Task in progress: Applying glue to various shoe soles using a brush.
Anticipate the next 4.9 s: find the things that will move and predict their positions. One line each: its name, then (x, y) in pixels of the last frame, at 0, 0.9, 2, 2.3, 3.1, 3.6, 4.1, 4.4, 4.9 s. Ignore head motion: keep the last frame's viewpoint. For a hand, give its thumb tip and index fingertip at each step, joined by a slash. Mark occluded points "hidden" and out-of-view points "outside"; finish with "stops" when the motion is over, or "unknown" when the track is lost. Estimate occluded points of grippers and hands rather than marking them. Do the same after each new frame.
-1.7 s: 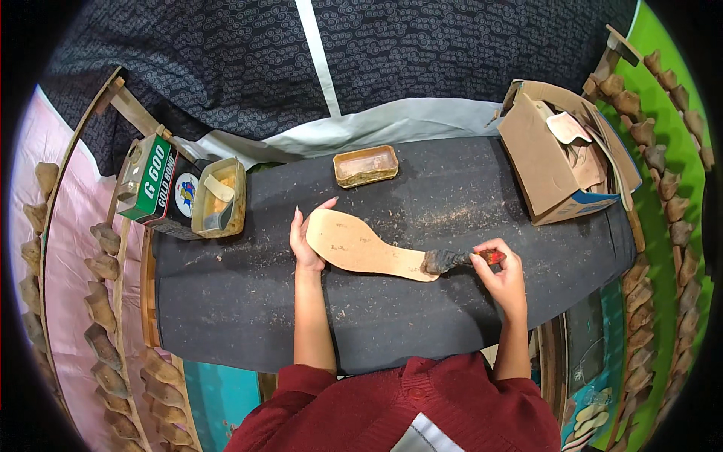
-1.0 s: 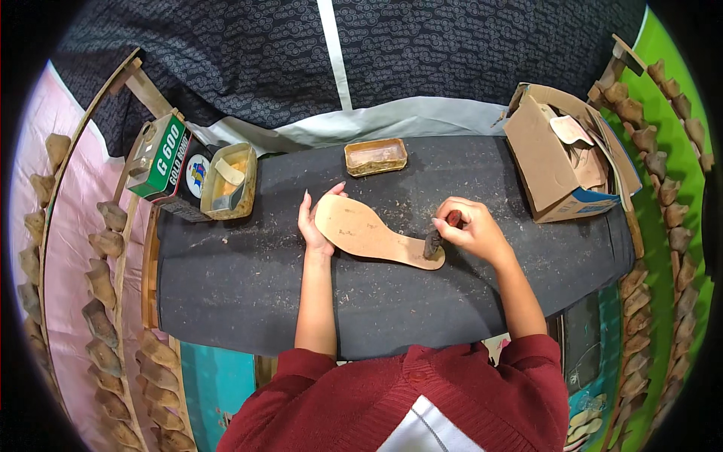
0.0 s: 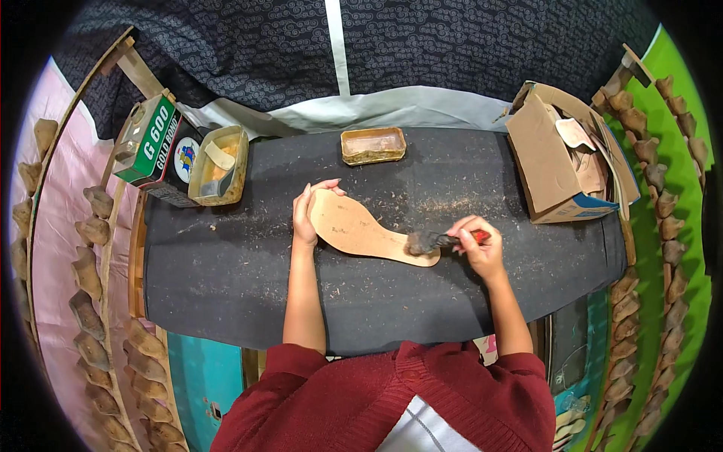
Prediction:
red-handled glue brush: (445, 241) (466, 247) (446, 260) (472, 256) (470, 245) (452, 234) (468, 235) (471, 218) (409, 143)
right hand: (461, 231)/(460, 237) (480, 235)/(478, 240) (463, 256)/(463, 260) (487, 249)/(484, 254) (497, 228)/(490, 234) (482, 221)/(478, 226) (494, 220)/(489, 226) (508, 202)/(498, 207) (445, 137)/(434, 137)

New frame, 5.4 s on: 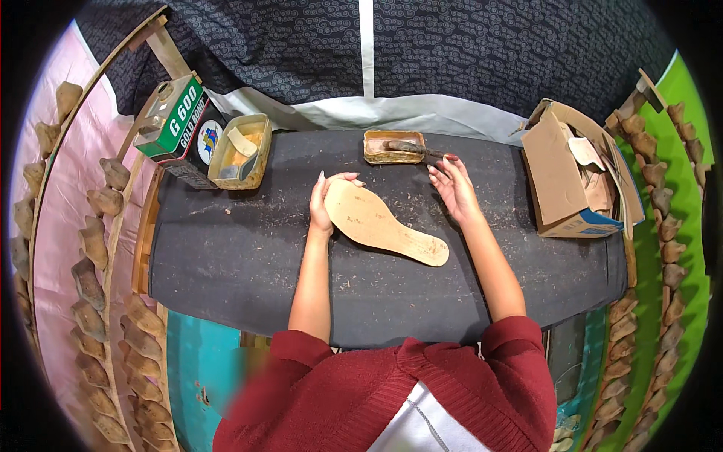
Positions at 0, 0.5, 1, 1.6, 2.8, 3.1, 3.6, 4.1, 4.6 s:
tan shoe insole: (380, 228) (378, 225) (362, 266) (276, 426) outside (290, 449) (273, 439) (256, 427) (256, 427)
left hand: (320, 173)/(354, 174) (307, 171)/(346, 172) (268, 223)/(309, 207) (216, 426)/(228, 413) outside outside outside/(256, 450) (266, 444)/(256, 440) (269, 407)/(260, 396)
right hand: (448, 160)/(451, 153) (460, 222)/(447, 219) (457, 274)/(439, 266) (326, 397)/(321, 399) (291, 428)/(290, 419) (288, 426)/(288, 423) (272, 412)/(277, 409) (281, 402)/(283, 392) (330, 388)/(324, 374)

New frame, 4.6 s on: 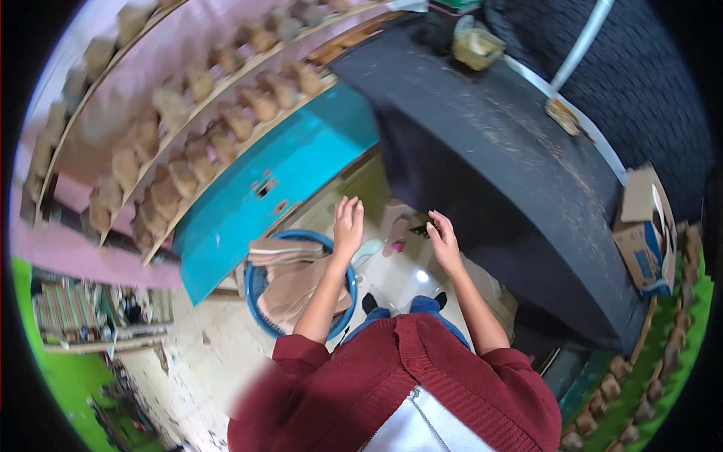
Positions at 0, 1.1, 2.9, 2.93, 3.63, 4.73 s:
white-edged pale pink shoe sole: (658, 206) (658, 206) (657, 223) (657, 222) (657, 232) (653, 250)
left hand: (360, 207)/(354, 198) (624, 213)/(626, 196) (652, 228)/(654, 187) (649, 229)/(652, 192) (644, 184)/(641, 191) (629, 184)/(635, 203)
right hand: (430, 226)/(431, 214) (623, 273)/(625, 267) (641, 259)/(641, 252) (641, 258)/(641, 251) (642, 240)/(659, 264) (641, 295)/(650, 292)

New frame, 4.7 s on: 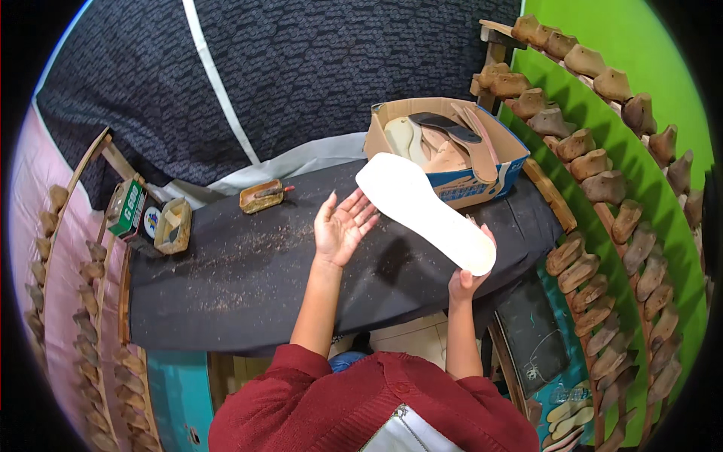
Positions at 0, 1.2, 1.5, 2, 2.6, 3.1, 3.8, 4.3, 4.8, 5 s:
red-handled glue brush: (273, 191) (273, 191) (273, 191) (277, 190) (255, 185) (240, 253) (233, 251) (249, 252) (254, 245) (235, 257)
white-edged pale pink shoe sole: (424, 212) (274, 276) (265, 272) (257, 270) (250, 271) (250, 271) (254, 272) (252, 271) (255, 271) (258, 270)
left hand: (333, 194)/(366, 189) (224, 286)/(229, 280) (217, 281)/(212, 275) (235, 297)/(223, 260) (234, 296)/(220, 257) (238, 297)/(223, 255) stops
right hand: (462, 269)/(486, 225) (337, 282)/(322, 251) (312, 265)/(302, 232) (295, 183)/(306, 181) (279, 179)/(281, 176) (260, 248)/(260, 244) (245, 247)/(245, 237) (269, 248)/(273, 241) (275, 240)/(278, 230) (249, 254)/(252, 243)

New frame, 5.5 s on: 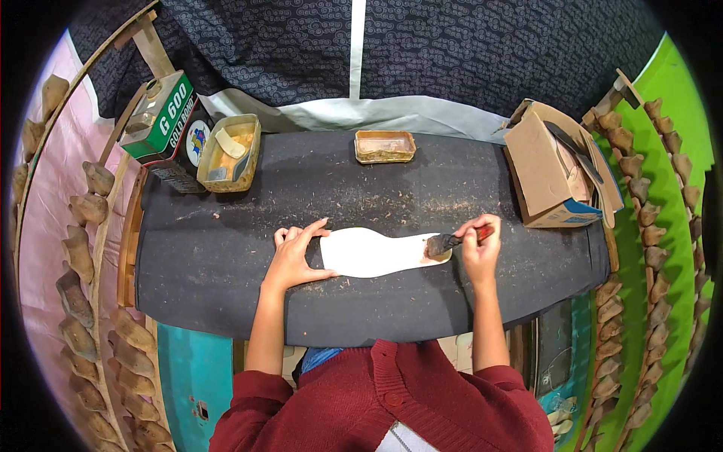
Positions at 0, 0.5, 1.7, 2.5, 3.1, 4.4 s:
red-handled glue brush: (456, 240) (421, 250) (473, 251) (468, 250) (489, 252) (419, 146)
white-edged pale pink shoe sole: (383, 252) (381, 253) (383, 252) (382, 252) (384, 252) (352, 251)
left hand: (334, 277)/(324, 221) (334, 277)/(324, 222) (333, 278)/(325, 222) (334, 278)/(325, 222) (334, 277)/(326, 221) (308, 264)/(286, 206)
right hand: (468, 229)/(473, 223) (435, 237)/(442, 232) (492, 239)/(496, 232) (496, 239)/(497, 234) (512, 244)/(514, 238) (445, 140)/(440, 147)

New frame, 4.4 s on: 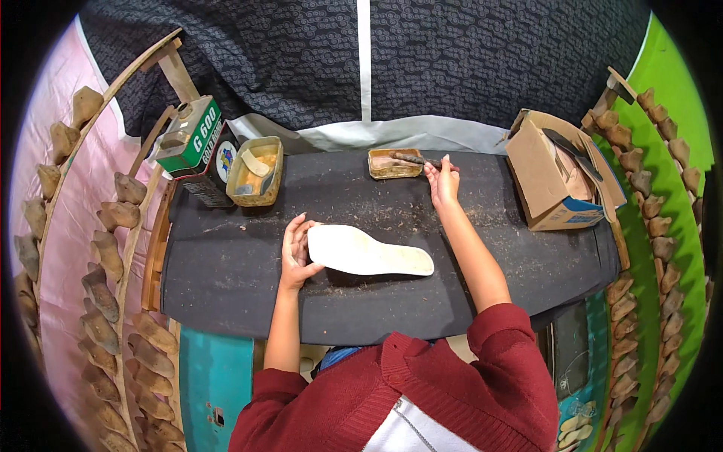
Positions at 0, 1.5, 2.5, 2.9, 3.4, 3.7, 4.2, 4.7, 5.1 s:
white-edged pale pink shoe sole: (366, 254) (335, 281) (377, 438) outside outside outside stops
left hand: (327, 267)/(307, 216) (286, 317)/(255, 260) outside outside outside outside outside (380, 416)/(359, 399) (473, 351)/(460, 329)
right hand: (447, 155)/(443, 161) (441, 249)/(415, 256) (428, 374)/(412, 380) (370, 413)/(369, 417) (323, 442)/(326, 438) (325, 437)/(326, 426) (370, 425)/(370, 413) (437, 400)/(444, 382) (515, 342)/(526, 322)

